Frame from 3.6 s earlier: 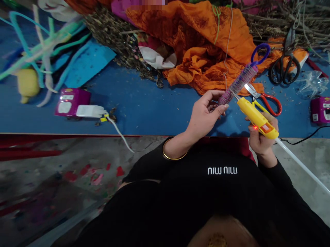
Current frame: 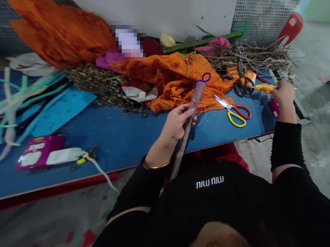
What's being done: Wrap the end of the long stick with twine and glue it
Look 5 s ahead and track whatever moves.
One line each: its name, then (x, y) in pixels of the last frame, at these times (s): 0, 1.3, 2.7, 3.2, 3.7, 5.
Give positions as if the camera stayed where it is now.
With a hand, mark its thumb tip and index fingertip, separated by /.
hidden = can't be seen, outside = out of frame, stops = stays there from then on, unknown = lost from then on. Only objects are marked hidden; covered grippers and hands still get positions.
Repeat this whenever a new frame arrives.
long twine-wrapped stick with purple loop: (189, 123) (206, 104) (206, 106) (203, 109) (205, 111) (191, 131)
left hand: (197, 111)/(193, 108) (207, 116)/(204, 110) (208, 116)/(204, 113) (206, 119)/(201, 114) (205, 121)/(202, 114) (199, 124)/(198, 120)
right hand: (271, 90)/(277, 85) (206, 106)/(210, 108) (210, 106)/(214, 112) (204, 108)/(211, 99) (204, 108)/(211, 105) (214, 113)/(218, 124)

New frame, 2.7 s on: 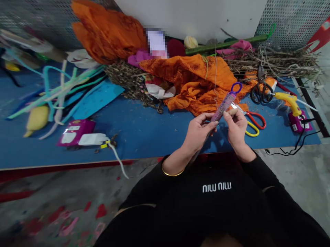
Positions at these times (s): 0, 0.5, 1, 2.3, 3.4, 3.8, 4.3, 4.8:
long twine-wrapped stick with purple loop: (221, 111) (217, 114) (219, 116) (203, 135) (204, 135) (213, 125) (196, 139) (195, 134)
left hand: (222, 122)/(217, 117) (218, 125)/(214, 119) (217, 126)/(215, 118) (212, 130)/(211, 124) (212, 133)/(211, 127) (215, 133)/(212, 126) (205, 130)/(206, 126) (210, 120)/(209, 116)
right hand: (225, 111)/(227, 117) (218, 114)/(227, 105) (218, 113)/(226, 111) (228, 121)/(230, 131) (240, 117)/(234, 119) (212, 120)/(224, 118) (231, 115)/(230, 119) (213, 110)/(215, 108)

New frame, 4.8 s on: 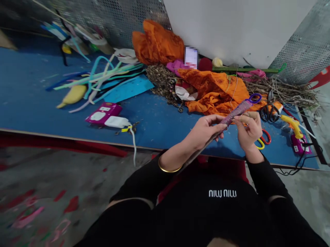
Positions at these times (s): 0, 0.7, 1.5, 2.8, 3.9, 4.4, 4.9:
long twine-wrapped stick with purple loop: (214, 135) (224, 83) (218, 106) (216, 101) (211, 96) (218, 92) (213, 102)
left hand: (231, 125)/(228, 123) (235, 77)/(239, 80) (243, 103)/(238, 103) (239, 97)/(238, 102) (241, 89)/(238, 96) (236, 84)/(233, 87) (239, 101)/(236, 101)
right hand: (233, 118)/(234, 117) (249, 96)/(246, 104) (251, 92)/(247, 103) (252, 93)/(246, 101) (252, 94)/(252, 105) (245, 98)/(245, 104) (253, 92)/(245, 98)

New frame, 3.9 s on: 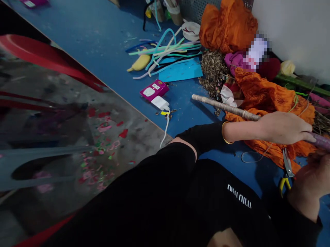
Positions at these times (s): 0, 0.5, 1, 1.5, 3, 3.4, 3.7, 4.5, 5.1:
long twine-wrapped stick with purple loop: (260, 119) (269, 121) (250, 128) (257, 131) (311, 74) (293, 53) (275, 48) (268, 90) (251, 92)
left hand: (314, 138)/(300, 141) (308, 126)/(298, 123) (297, 145)/(289, 140) (300, 144)/(292, 145) outside/(299, 147) outside/(312, 130) outside/(310, 101) (236, 8)/(251, 34) outside
right hand: (329, 154)/(316, 164) (309, 146)/(301, 151) outside/(307, 145) (323, 151)/(298, 153) (322, 157)/(302, 143) (298, 149)/(292, 140) (276, 145)/(277, 148) (303, 148)/(309, 145) (290, 149)/(294, 145)

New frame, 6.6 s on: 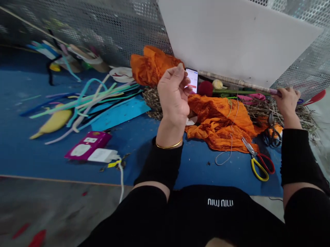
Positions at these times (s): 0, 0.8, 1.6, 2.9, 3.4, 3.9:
long twine-wrapped stick with purple loop: (240, 83) (248, 89) stops
orange patterned cloth: (223, 122) (223, 122) (225, 119) hidden hidden (228, 90)
scissors with red and yellow handles: (258, 161) (258, 161) (255, 157) (266, 163) (262, 163) (258, 162)
left hand: (171, 58)/(178, 72) (175, 54)/(182, 77) (214, 137)/(211, 123) unknown
right hand: (276, 94)/(277, 91) (259, 103)/(263, 99) (257, 160)/(259, 152) (263, 166)/(268, 158) (261, 167)/(266, 159) (259, 167)/(261, 159)

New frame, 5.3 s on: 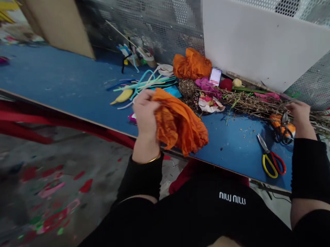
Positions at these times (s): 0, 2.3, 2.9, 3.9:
white and red patterned cloth: (211, 104) (214, 105) (213, 109) (223, 108)
left hand: (162, 103)/(159, 98) (209, 106)/(207, 101) (212, 117)/(211, 119) (208, 117)/(201, 98)
right hand: (296, 96)/(284, 104) (267, 138)/(268, 137) (265, 136)/(265, 135) (229, 98)/(229, 101)

